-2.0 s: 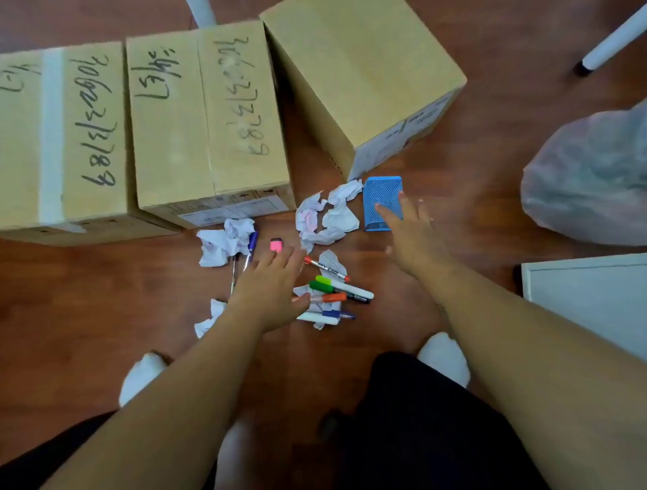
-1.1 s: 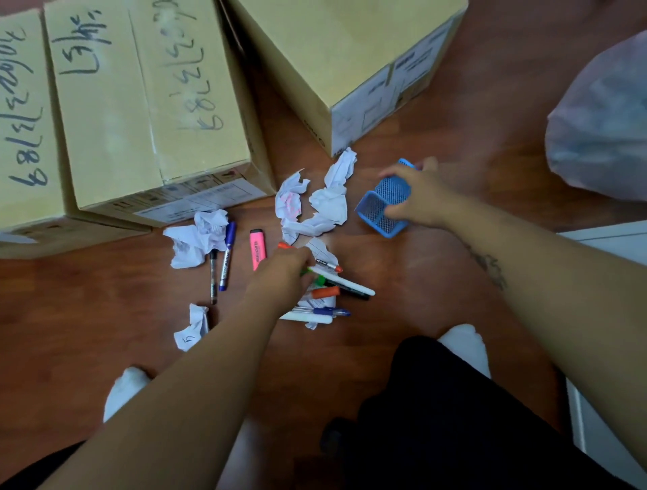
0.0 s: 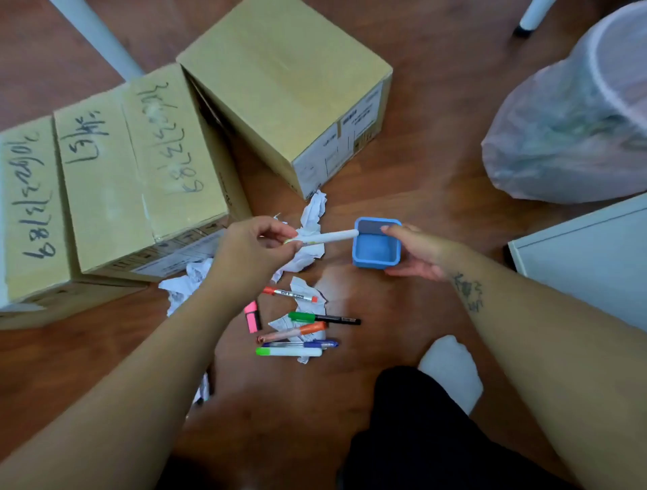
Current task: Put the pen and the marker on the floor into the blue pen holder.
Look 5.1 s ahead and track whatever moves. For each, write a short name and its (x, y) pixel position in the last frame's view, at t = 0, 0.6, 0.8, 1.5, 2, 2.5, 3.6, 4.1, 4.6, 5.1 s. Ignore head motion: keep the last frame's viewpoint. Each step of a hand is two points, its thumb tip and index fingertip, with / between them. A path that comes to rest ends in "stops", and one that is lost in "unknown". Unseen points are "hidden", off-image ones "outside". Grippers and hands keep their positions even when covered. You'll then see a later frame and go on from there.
blue mesh pen holder: (377, 242) (371, 248) (365, 257) (343, 255) (349, 255) stops
white pen with yellow-green cap: (323, 238) (360, 260) (344, 266) stops
black marker with green cap: (325, 318) (325, 318) (325, 318) (325, 318) (325, 318) (301, 316) (335, 236) (339, 255) stops
thin white marker with red-orange cap: (291, 294) (291, 294) (291, 294) (291, 294) (291, 294) (271, 293) (366, 233) (350, 262) stops
thick orange marker: (291, 332) (291, 332) (291, 332) (291, 332) (291, 332) (291, 332) (291, 332) (291, 332) (291, 332) (308, 330)
left hand: (300, 242)/(296, 238) (344, 248)/(339, 237) (340, 252)/(338, 257) (282, 315)/(285, 308) (296, 330)/(294, 311) (277, 321)/(277, 321) (334, 231)/(328, 231) (314, 273)/(315, 262) (292, 313)/(293, 306) (314, 346)/(305, 319)
right hand: (380, 229)/(382, 230) (394, 231)/(388, 236) (382, 244)/(383, 252) (341, 235)/(344, 229) (293, 279)/(288, 278) (290, 301)/(292, 287) (362, 242)/(360, 240) (369, 240)/(357, 226) (343, 247)/(339, 235) (329, 269)/(331, 251)

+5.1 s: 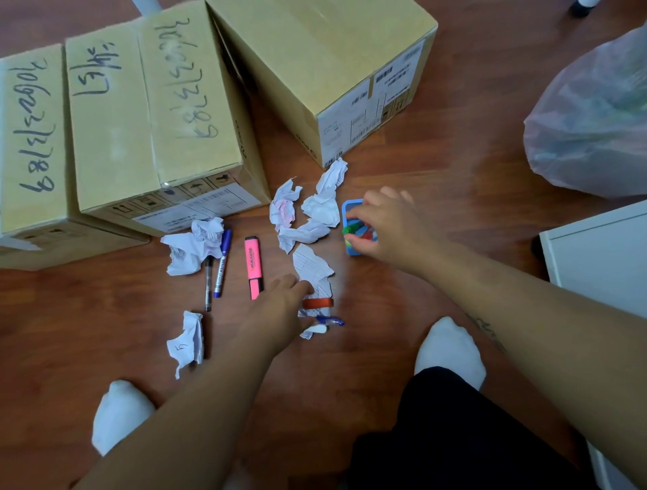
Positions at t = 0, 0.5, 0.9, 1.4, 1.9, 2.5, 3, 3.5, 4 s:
thick orange marker: (313, 303) (291, 285) (259, 276) (245, 277) (293, 207) (350, 215) stops
blue ballpoint pen: (323, 320) (305, 306) (300, 318) (295, 326) (381, 205) (371, 226) (367, 231) (364, 235) (364, 235)
white pen with bright green cap: (316, 328) (316, 328) (316, 328) (316, 328) (316, 328) (316, 328) (316, 328) (316, 328) (270, 325)
left hand: (318, 320)/(312, 291) (290, 293)/(288, 287) (265, 284)/(260, 278) (252, 282)/(247, 277) (294, 191)/(279, 187) (344, 220)/(342, 208) (284, 254)/(281, 256) (222, 303)/(221, 301) (180, 345)/(162, 343)
right hand: (345, 237)/(349, 219) (320, 271)/(327, 273) (312, 320)/(318, 301) (309, 328)/(311, 320) (393, 195)/(389, 197) (376, 232)/(371, 216) (354, 214)/(363, 217) (286, 335)/(291, 324) (292, 326)/(284, 317)

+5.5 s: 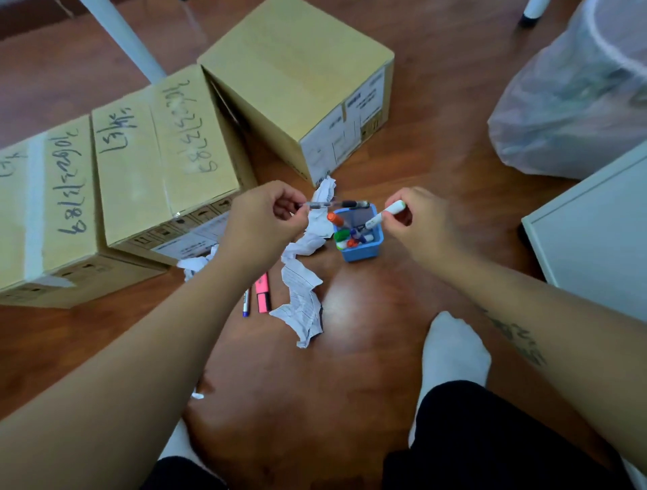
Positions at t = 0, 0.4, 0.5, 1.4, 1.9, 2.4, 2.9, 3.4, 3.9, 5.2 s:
blue mesh pen holder: (359, 234) (359, 234) (359, 234) (359, 234) (359, 234) (359, 234) (359, 234) (359, 234) (359, 234) (364, 250)
white pen with bright green cap: (382, 216) (358, 228) (354, 235) stops
clear pen with black cap: (338, 204) (348, 218) (337, 220) (386, 224) stops
white marker with blue cap: (247, 302) (247, 302) (247, 302) (247, 302) (241, 276) (231, 244) (303, 175) (340, 197) (336, 212) (380, 236)
pink highlighter: (262, 291) (262, 291) (262, 291) (262, 291) (259, 283) (244, 237) (369, 222) (364, 225) stops
left hand: (302, 209)/(304, 206) (327, 209)/(326, 198) (315, 209)/(314, 199) (240, 295)/(234, 294) (246, 299)/(241, 297) (239, 263)/(238, 261) (315, 198)/(310, 191) (348, 211)/(345, 205) (349, 206)/(333, 199) (359, 221)/(359, 218)
right hand: (391, 216)/(389, 214) (363, 226)/(365, 216) (359, 222)/(360, 213) (260, 285)/(268, 286) (260, 289)/(271, 288) (251, 237)/(262, 246) (380, 226)/(385, 224) (361, 244)/(367, 226) (373, 260)/(385, 199) (360, 247)/(362, 224)

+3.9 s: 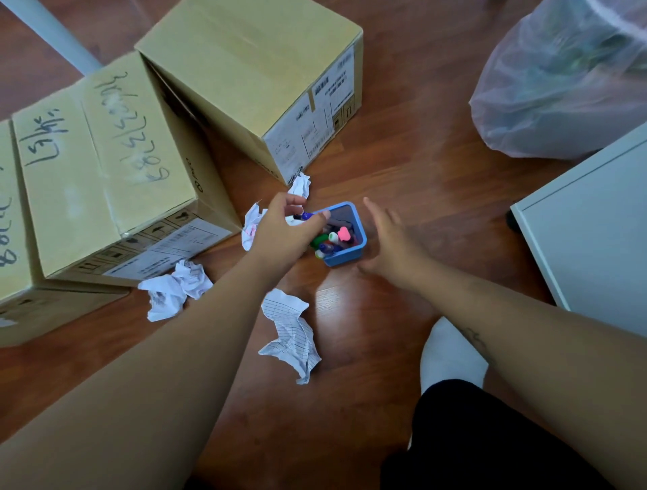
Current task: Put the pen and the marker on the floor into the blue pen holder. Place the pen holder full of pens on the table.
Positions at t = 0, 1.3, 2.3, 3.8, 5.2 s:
blue mesh pen holder: (340, 234) (346, 255) (348, 255) hidden hidden
left hand: (325, 210)/(307, 202) (338, 225)/(338, 221) (339, 277)/(334, 230) unknown
right hand: (357, 265)/(365, 196) (342, 252)/(341, 226) (361, 280)/(358, 228) unknown

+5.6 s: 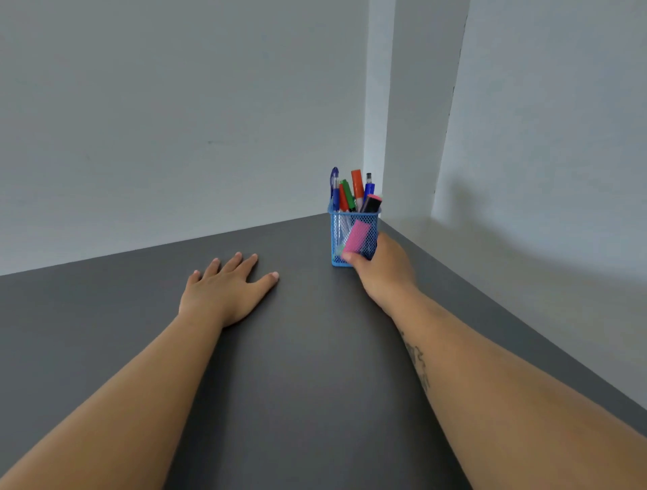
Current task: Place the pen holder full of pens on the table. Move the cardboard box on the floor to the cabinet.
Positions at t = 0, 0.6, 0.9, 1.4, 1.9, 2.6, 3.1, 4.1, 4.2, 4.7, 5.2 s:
blue mesh pen holder: (355, 237) (349, 207) (348, 198) (355, 192) (357, 199) stops
left hand: (275, 272)/(255, 252) (273, 266)/(255, 246) (272, 265)/(255, 244) (271, 265)/(255, 245) (271, 269)/(253, 251) (239, 358)/(227, 316) outside unknown
right hand: (338, 249)/(358, 240) (351, 223)/(361, 223) (339, 230)/(343, 219) (340, 227)/(357, 214) (330, 297)/(346, 268) (306, 458)/(340, 377) outside unknown

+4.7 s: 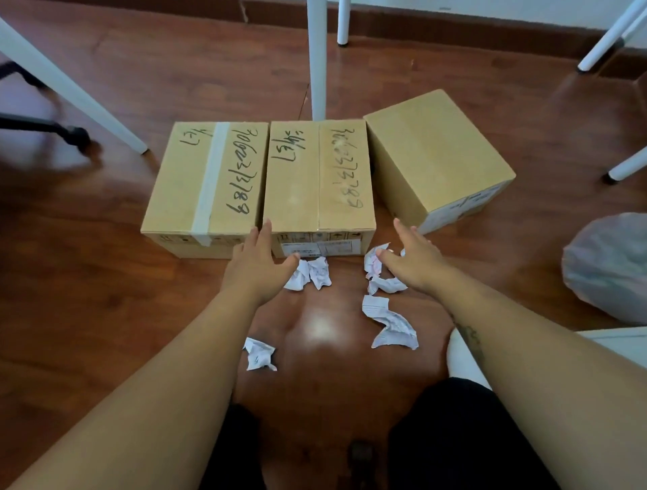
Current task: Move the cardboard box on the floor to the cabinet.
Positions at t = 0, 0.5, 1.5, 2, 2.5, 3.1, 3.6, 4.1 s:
cardboard box with clear tape and handwriting: (319, 187) (321, 183) (326, 97) hidden hidden hidden hidden hidden
left hand: (296, 252)/(265, 216) (296, 224)/(271, 225) (265, 136)/(247, 126) unknown
right hand: (378, 248)/(395, 217) (370, 219)/(375, 206) (391, 149)/(393, 115) unknown

